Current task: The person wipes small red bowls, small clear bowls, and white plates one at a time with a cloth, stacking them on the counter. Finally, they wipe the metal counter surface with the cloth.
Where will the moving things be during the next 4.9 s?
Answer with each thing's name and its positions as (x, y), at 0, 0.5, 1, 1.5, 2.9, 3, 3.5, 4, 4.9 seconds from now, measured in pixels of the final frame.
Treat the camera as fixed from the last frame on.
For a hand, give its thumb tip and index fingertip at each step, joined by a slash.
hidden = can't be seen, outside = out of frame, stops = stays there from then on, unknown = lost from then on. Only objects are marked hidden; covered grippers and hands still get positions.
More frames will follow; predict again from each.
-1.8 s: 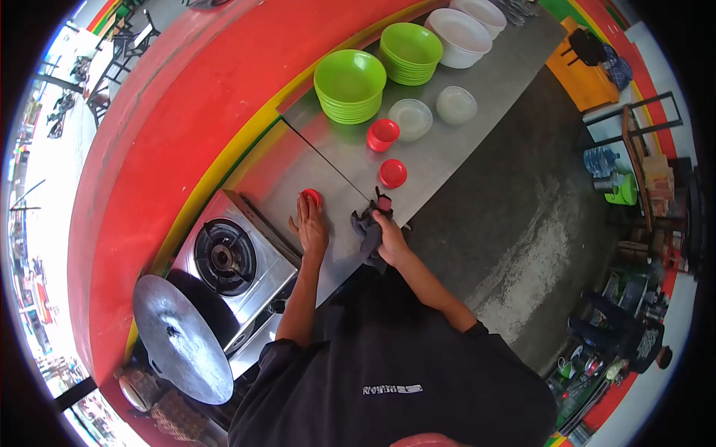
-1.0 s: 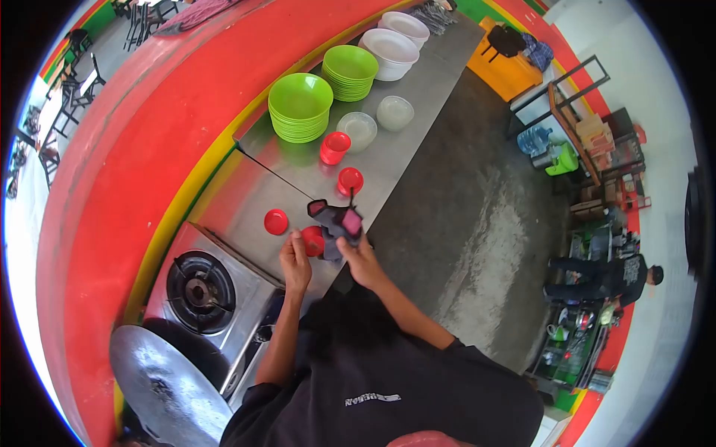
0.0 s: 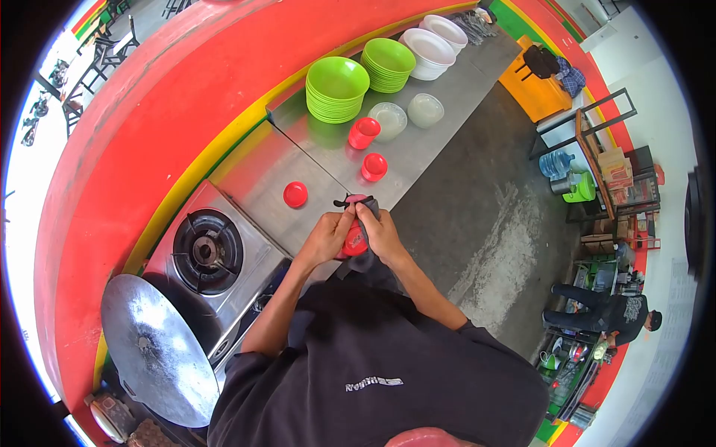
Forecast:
dark gray and pink cloth: (367, 217) (374, 217) (378, 217) (376, 215) (376, 224) (380, 224) (362, 236) (360, 239) (395, 230)
small red bowl: (354, 239) (365, 243) (371, 240) (370, 241) (367, 248) (368, 243) (350, 230) (350, 228) (349, 223)
left hand: (351, 206)/(350, 236) (359, 208)/(357, 241) (364, 208)/(359, 240) (358, 210)/(359, 242) (360, 223)/(360, 249) (361, 221)/(361, 236) (343, 217)/(353, 218) (344, 217)/(362, 222) (331, 205)/(355, 210)
right hand: (361, 204)/(349, 215) (370, 208)/(358, 218) (381, 203)/(366, 215) (380, 208)/(366, 218) (373, 215)/(363, 227) (376, 215)/(368, 227) (351, 250)/(353, 240) (350, 260)/(351, 243) (394, 252)/(396, 228)

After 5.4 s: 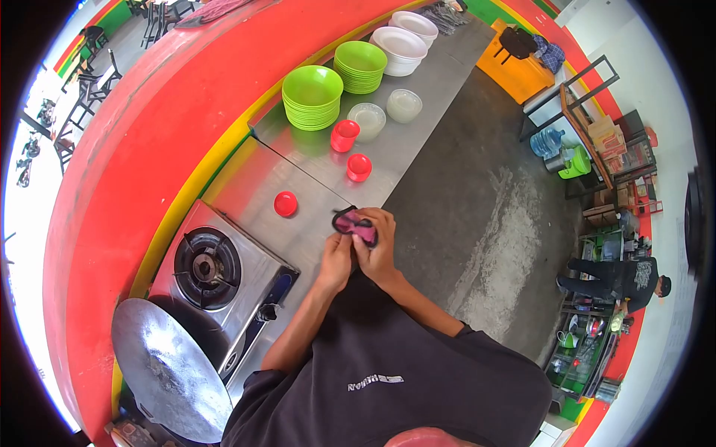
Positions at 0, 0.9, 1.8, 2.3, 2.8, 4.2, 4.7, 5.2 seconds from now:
dark gray and pink cloth: (355, 227) (377, 236) (385, 206) (391, 174) (389, 163) (340, 194) (339, 205) (358, 207)
small red bowl: (339, 224) (347, 227) (363, 213) (362, 170) (361, 162) stops
small red bowl: (285, 203) (285, 203) (285, 203) (285, 203) (285, 203) (285, 203) (294, 201) (351, 229)
left hand: (348, 232)/(360, 231) (334, 227)/(346, 226) (356, 211)/(353, 209) (359, 170)/(353, 171) (359, 162)/(349, 158) (297, 205)/(288, 197) (289, 198)/(293, 206) (349, 205)/(347, 224)
right hand: (352, 232)/(359, 216) (387, 216)/(372, 222) (374, 203)/(375, 204) (383, 171)/(384, 172) (381, 159)/(382, 163) (335, 191)/(334, 195) (346, 195)/(339, 200) (366, 192)/(353, 208)

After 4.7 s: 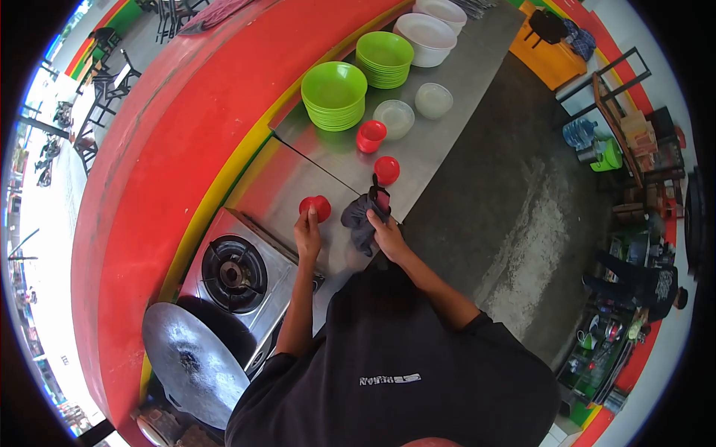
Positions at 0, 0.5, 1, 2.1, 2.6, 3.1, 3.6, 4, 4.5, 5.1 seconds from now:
dark gray and pink cloth: (364, 219) (382, 225) (397, 234) (364, 240) (363, 233) (385, 230) (398, 230) (388, 239) stops
small red bowl: (319, 209) (376, 245) (392, 259) (372, 266) (367, 260) (380, 254) (387, 253) (384, 265) stops
left hand: (313, 209)/(317, 215) (373, 223)/(372, 241) (389, 238)/(384, 259) (359, 247)/(359, 266) (352, 242)/(357, 263) (370, 242)/(374, 263) (376, 245)/(376, 265) (377, 245)/(377, 263) (375, 240)/(374, 262) (375, 237)/(375, 263)
right hand: (371, 210)/(364, 213) (391, 212)/(378, 224) (411, 227)/(394, 235) (373, 232)/(364, 236) (369, 224)/(359, 231) (396, 222)/(381, 226) (408, 226)/(394, 224) (392, 234)/(381, 241) (389, 230)/(376, 239) (398, 227)/(381, 230)

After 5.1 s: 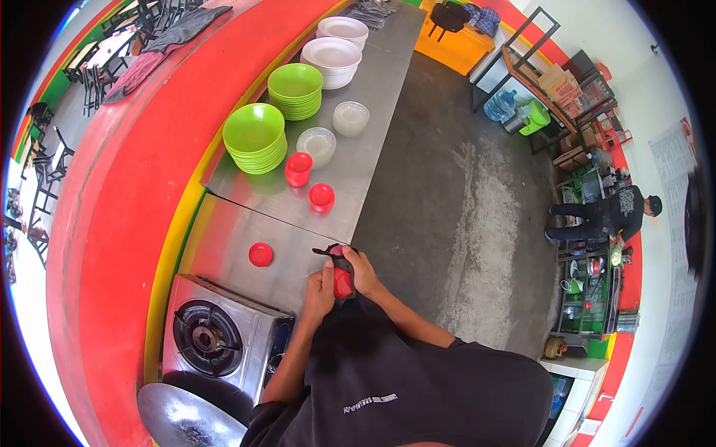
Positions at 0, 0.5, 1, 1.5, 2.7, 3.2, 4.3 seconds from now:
dark gray and pink cloth: (340, 259) (343, 256) (347, 257) (339, 266) (336, 263) (316, 283) (336, 249)
small red bowl: (342, 283) (342, 279) (346, 280) (344, 288) (317, 266) (305, 262) (311, 253)
left hand: (327, 263)/(335, 287) (327, 272)/(333, 292) (330, 268)/(341, 289) (326, 269)/(339, 289) (298, 259)/(327, 260) (283, 264)/(319, 258) (302, 243)/(309, 232)
right hand: (346, 246)/(331, 254) (351, 243)/(334, 249) (358, 245)/(340, 253) (345, 251)/(334, 263) (340, 249)/(330, 248) (316, 296)/(313, 276) (362, 242)/(340, 235)

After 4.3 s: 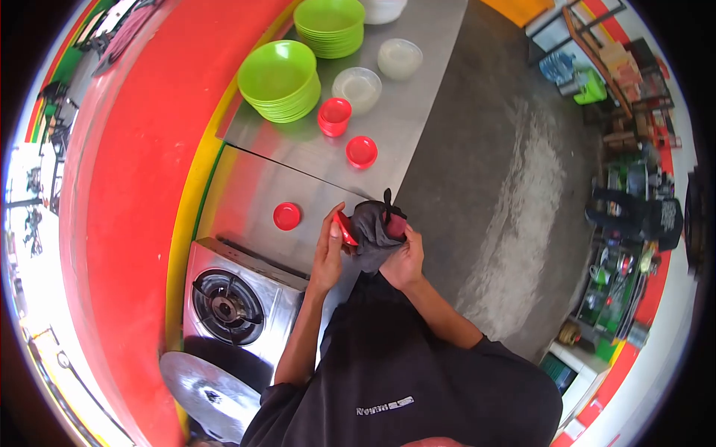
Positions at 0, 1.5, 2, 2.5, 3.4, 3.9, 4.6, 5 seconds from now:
dark gray and pink cloth: (376, 231) (397, 207) (373, 186) (363, 189) (370, 202) (352, 228) (367, 249) (385, 238)
small red bowl: (345, 229) (379, 209) (362, 150) stops
small red bowl: (288, 216) (288, 216) (288, 216) (288, 216) (288, 216) (347, 253) (366, 273) (375, 261)
left hand: (334, 224)/(343, 205) (366, 210)/(377, 215) (366, 165)/(367, 156) (324, 184)/(305, 171) (298, 228)/(294, 216) (335, 247)/(344, 252) (355, 255)/(358, 271) (355, 260)/(364, 273)
right hand: (408, 225)/(383, 214) (416, 178)/(399, 181) (381, 178)/(384, 173) (374, 176)/(379, 172) (393, 176)/(388, 177) (367, 214)/(361, 230) (384, 230)/(378, 238) (402, 221)/(390, 239)

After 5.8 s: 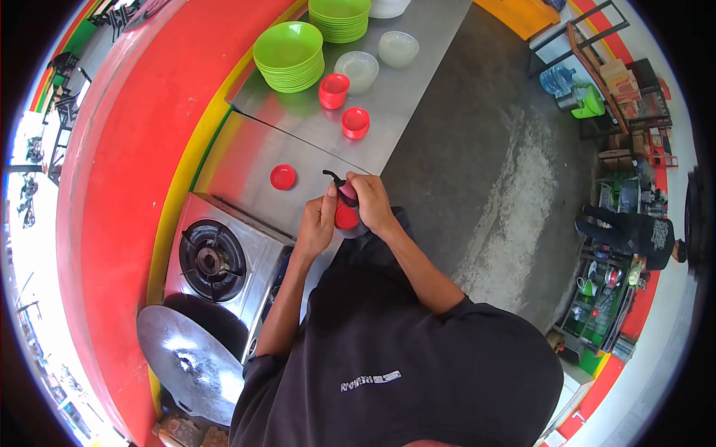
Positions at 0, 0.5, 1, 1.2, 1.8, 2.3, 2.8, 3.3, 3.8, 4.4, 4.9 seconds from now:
dark gray and pink cloth: (348, 196) (348, 188) (337, 181) (339, 175) (330, 162) (346, 181) (353, 182) (373, 219) (379, 191) (381, 138) (377, 134)
small red bowl: (346, 215) (346, 209) (329, 197) (328, 190) (319, 178) (326, 182) (338, 187) (359, 192) (358, 182) (358, 121) (355, 116)
left hand: (330, 188)/(335, 215) (330, 183)/(337, 209) (311, 187)/(325, 200) (314, 187)/(329, 195) (312, 179)/(327, 170) (309, 186)/(327, 178) (332, 191)/(344, 183) (354, 206)/(353, 199) (346, 178)/(342, 172) (346, 118)/(345, 121) (344, 116)/(338, 111)
right hand: (353, 174)/(352, 196) (352, 169)/(348, 190) (342, 164)/(337, 182) (346, 159)/(339, 176) (330, 170)/(333, 156) (353, 155)/(342, 155) (345, 183)/(349, 152) (372, 176)/(364, 185) (368, 178)/(372, 170) (370, 121)/(377, 120) (366, 115)/(373, 116)

